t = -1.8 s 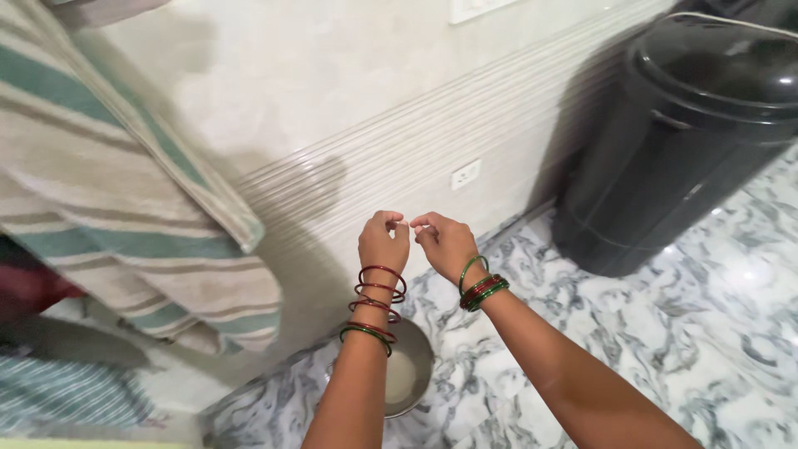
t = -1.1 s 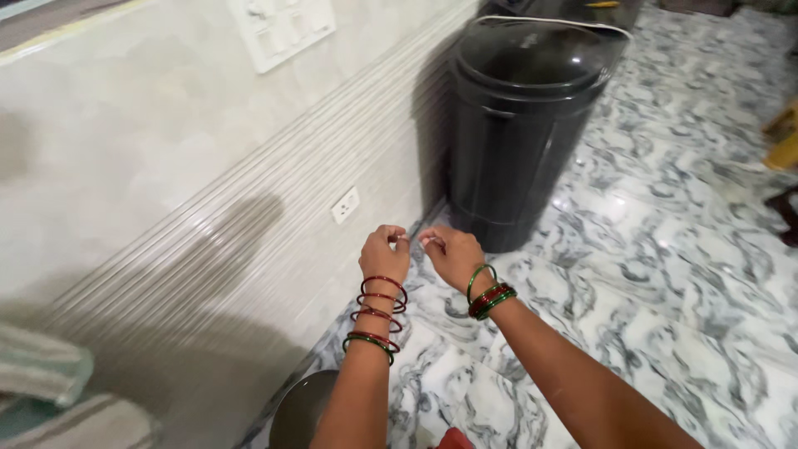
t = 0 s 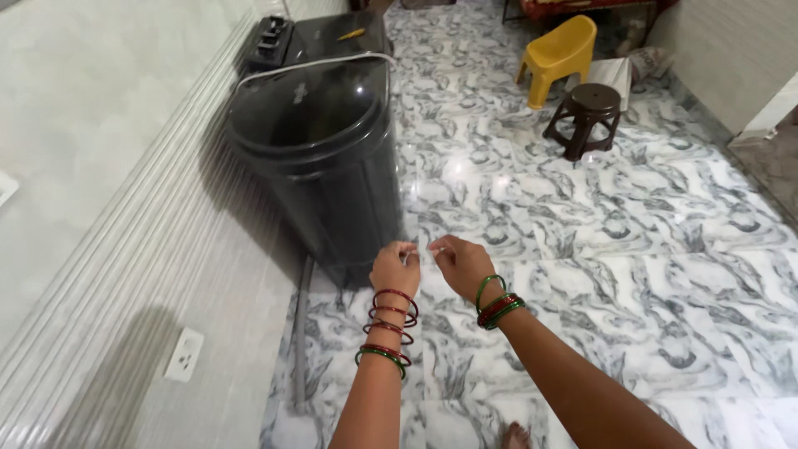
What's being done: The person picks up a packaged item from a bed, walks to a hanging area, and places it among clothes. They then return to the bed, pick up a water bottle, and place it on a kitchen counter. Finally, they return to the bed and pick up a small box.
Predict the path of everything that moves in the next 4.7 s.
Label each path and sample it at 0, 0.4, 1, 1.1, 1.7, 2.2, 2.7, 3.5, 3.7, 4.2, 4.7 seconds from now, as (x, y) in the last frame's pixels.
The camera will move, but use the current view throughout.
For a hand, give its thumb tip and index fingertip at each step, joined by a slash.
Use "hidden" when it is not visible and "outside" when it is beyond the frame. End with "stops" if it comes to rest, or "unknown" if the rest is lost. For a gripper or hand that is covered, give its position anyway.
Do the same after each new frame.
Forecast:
left hand: (414, 252)/(413, 248) (477, 205)/(474, 203) (524, 169)/(522, 168) (530, 161)/(528, 160) (528, 111)/(526, 112) (522, 92)/(521, 92) (536, 59)/(533, 60) (544, 37)/(543, 39) (542, 27)/(540, 29) outside outside
right hand: (440, 253)/(435, 248) (500, 200)/(497, 196) (555, 164)/(551, 161) (560, 158)/(557, 155) (556, 102)/(553, 101) (546, 82)/(544, 81) (558, 47)/(556, 47) (567, 25)/(566, 25) (562, 16)/(561, 17) outside/(548, 1) outside

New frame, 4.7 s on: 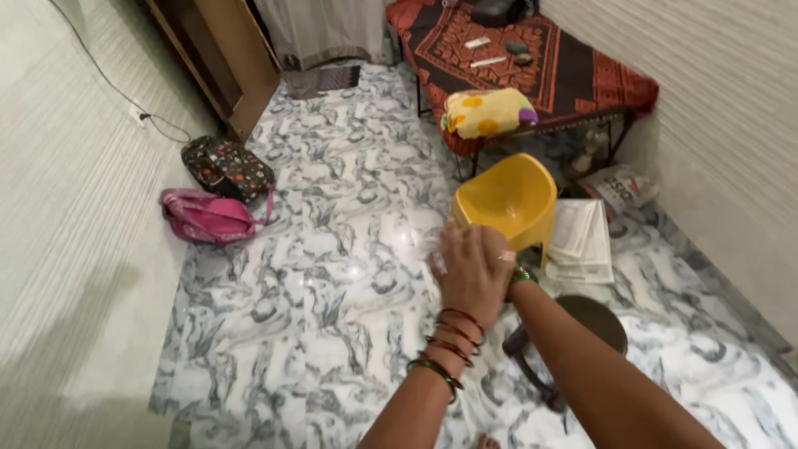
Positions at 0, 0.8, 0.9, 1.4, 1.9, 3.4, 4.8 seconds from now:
left hand: (506, 255)/(474, 226) (396, 179)/(375, 164) (388, 171)/(369, 156) (370, 148)/(356, 136) (377, 119)/(365, 111) (406, 56)/(401, 50) (428, 25)/(422, 22)
right hand: (460, 248)/(459, 244) (421, 159)/(423, 159) (413, 152)/(415, 152) (388, 129)/(391, 130) (391, 98)/(393, 99) (419, 46)/(421, 49) (443, 17)/(444, 19)

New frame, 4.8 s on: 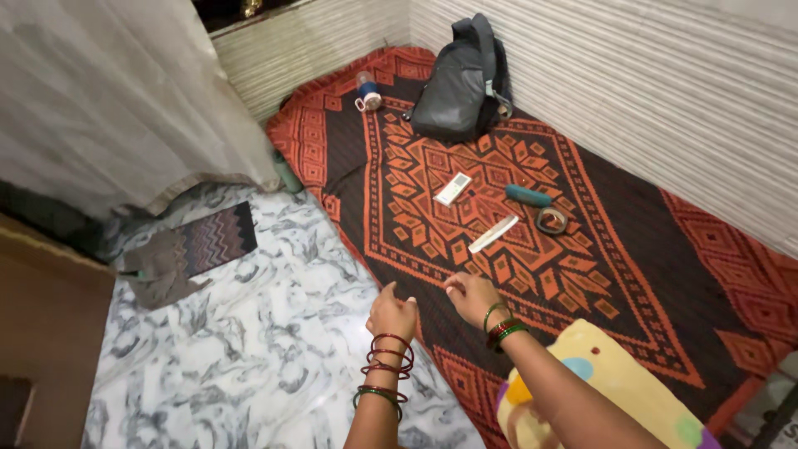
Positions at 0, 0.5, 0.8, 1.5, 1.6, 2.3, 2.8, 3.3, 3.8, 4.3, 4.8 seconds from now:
clear water bottle with blue sleeve and pink lid: (368, 91) (368, 91) (368, 91) (368, 91) (368, 91) (368, 91) (368, 91) (368, 91) (368, 91) (369, 96) (377, 106)
left hand: (412, 300)/(392, 284) (368, 240)/(353, 225) (346, 220)/(332, 207) (331, 159)/(319, 150) (333, 153)/(321, 144) (350, 117)/(340, 108) (350, 100)/(342, 91) (358, 100)/(352, 90) (359, 110)/(353, 98) (366, 116)/(360, 106) (370, 126)/(365, 118)
right hand: (450, 288)/(449, 285) (399, 226)/(401, 224) (371, 206)/(375, 204) (359, 148)/(362, 146) (361, 141)/(364, 139) (380, 112)/(383, 112) (376, 97)/(381, 97) (369, 92)/(380, 86) (365, 100)/(379, 84) (365, 111)/(382, 93) (370, 121)/(391, 102)

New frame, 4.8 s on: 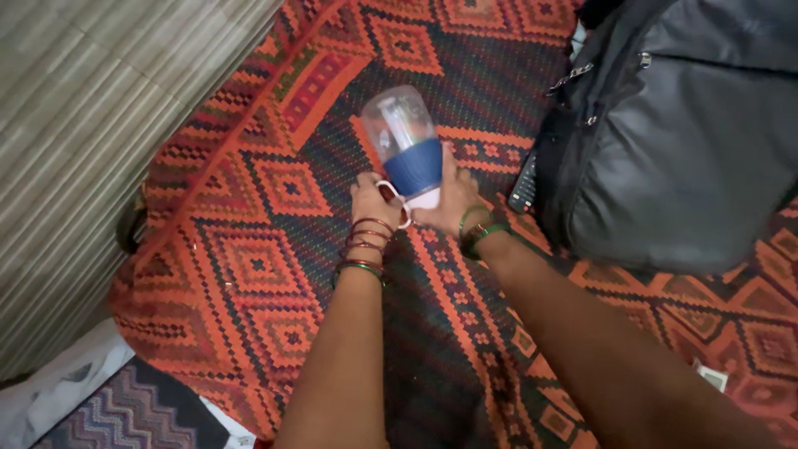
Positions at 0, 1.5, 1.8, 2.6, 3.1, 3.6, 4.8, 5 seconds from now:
clear water bottle with blue sleeve and pink lid: (408, 150) (736, 332) outside outside outside outside outside outside
left hand: (399, 198)/(376, 177) (629, 343)/(597, 313) (708, 441)/(676, 420) outside outside outside outside outside
right hand: (415, 217)/(453, 142) outside outside unknown

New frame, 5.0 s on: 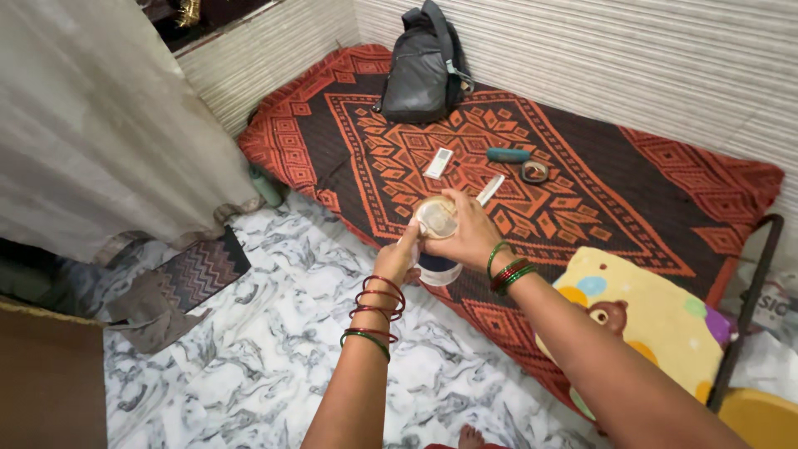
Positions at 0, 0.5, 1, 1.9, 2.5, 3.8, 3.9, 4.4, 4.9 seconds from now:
clear water bottle with blue sleeve and pink lid: (436, 239) (492, 327) (587, 392) outside outside hidden hidden hidden hidden
left hand: (411, 224)/(420, 252) (461, 299)/(466, 314) (551, 353)/(540, 371) outside outside unknown
right hand: (426, 247)/(446, 190) (481, 341)/(512, 276) (587, 424)/(636, 345) outside unknown

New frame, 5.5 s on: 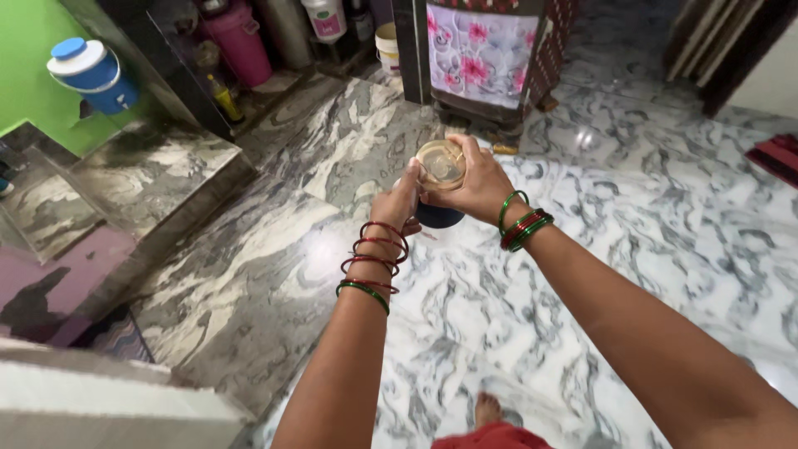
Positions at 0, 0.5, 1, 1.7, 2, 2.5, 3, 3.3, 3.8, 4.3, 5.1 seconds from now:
clear water bottle with blue sleeve and pink lid: (440, 187) (417, 80) (376, 22) outside outside outside outside outside outside outside outside
left hand: (413, 162)/(421, 198) (397, 78)/(405, 111) (368, 22)/(376, 56) outside outside outside outside outside outside outside outside
right hand: (424, 200)/(451, 137) (408, 100)/(426, 50) (371, 36)/outside outside outside outside outside outside outside outside outside

